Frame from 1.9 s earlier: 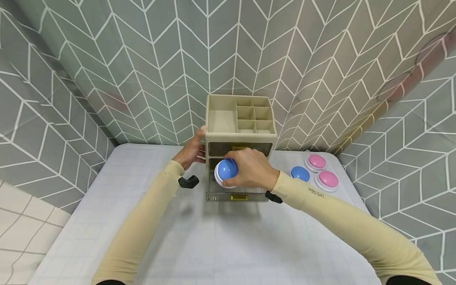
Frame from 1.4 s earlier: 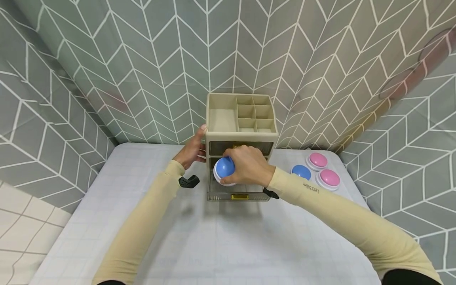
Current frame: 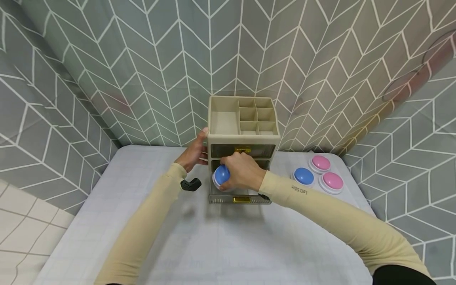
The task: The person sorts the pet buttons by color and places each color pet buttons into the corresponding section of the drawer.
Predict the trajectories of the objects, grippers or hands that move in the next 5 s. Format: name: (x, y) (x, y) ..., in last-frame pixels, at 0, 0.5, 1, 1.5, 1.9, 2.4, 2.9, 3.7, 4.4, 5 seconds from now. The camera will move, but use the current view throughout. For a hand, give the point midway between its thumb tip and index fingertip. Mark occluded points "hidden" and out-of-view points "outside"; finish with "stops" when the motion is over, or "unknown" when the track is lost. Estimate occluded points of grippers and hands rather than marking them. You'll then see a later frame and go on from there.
right hand: (219, 179) (218, 180) (219, 180) (219, 180) (224, 178) (256, 170) (297, 159) (301, 168) (299, 175) (298, 174)

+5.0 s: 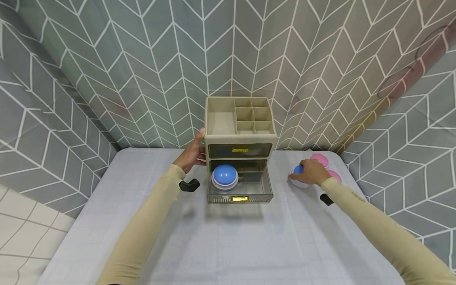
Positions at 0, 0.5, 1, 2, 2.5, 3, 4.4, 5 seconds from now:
blue pet button: (300, 175) (295, 172) (289, 164) (259, 170) (257, 172) (251, 173) (245, 180) (246, 181)
right hand: (296, 172) (289, 170) (280, 163) (252, 170) (249, 173) (243, 176) (242, 185) (240, 186)

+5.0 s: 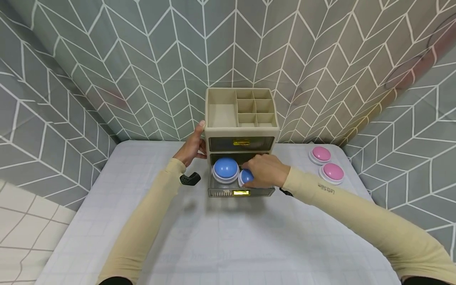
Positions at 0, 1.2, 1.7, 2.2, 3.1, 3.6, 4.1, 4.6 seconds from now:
translucent drawer with gold handle: (241, 188) (241, 188) (241, 188) (241, 188) (239, 176) (239, 166) (240, 159) (240, 159)
right hand: (241, 180) (239, 213) (237, 203) (237, 199) (235, 183) (235, 169) (234, 162) (234, 162)

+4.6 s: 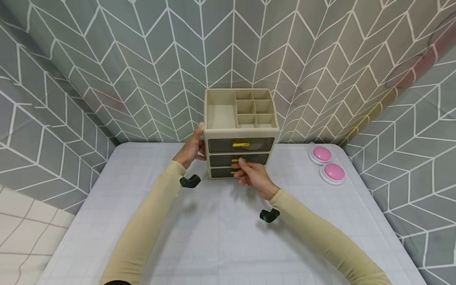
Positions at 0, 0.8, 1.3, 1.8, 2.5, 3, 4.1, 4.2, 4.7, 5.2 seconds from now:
translucent drawer with gold handle: (236, 173) (238, 172) (237, 175) (239, 185) (241, 191) (239, 195) stops
right hand: (234, 164) (236, 174) (236, 178) (238, 192) (240, 209) (255, 216) (337, 172) (335, 172) (330, 167) (327, 171)

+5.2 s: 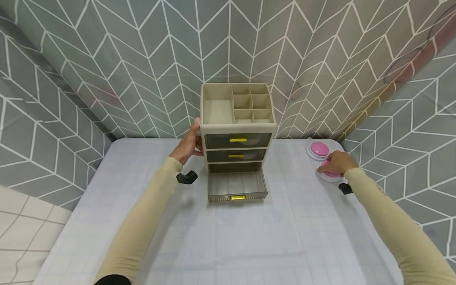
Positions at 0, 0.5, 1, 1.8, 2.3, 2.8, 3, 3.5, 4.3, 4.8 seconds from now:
pink pet button: (328, 170) (327, 172) (310, 169) (255, 171) (233, 177) (226, 181) (223, 183) (220, 183) (217, 184) (216, 183)
right hand: (324, 167) (319, 168) (302, 169) (251, 172) (227, 178) (220, 184) (217, 186) stops

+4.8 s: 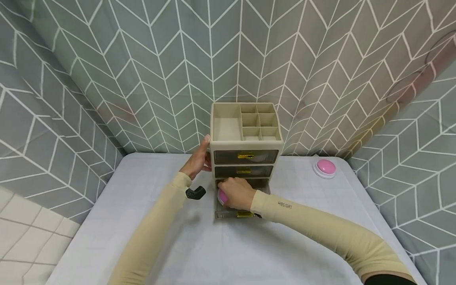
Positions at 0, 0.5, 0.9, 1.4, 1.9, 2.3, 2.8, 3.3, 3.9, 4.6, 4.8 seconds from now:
right hand: (221, 201) (222, 201) (223, 201) (225, 199) (264, 187) (300, 177) (325, 163) (327, 162) (325, 164) (321, 165) (321, 167)

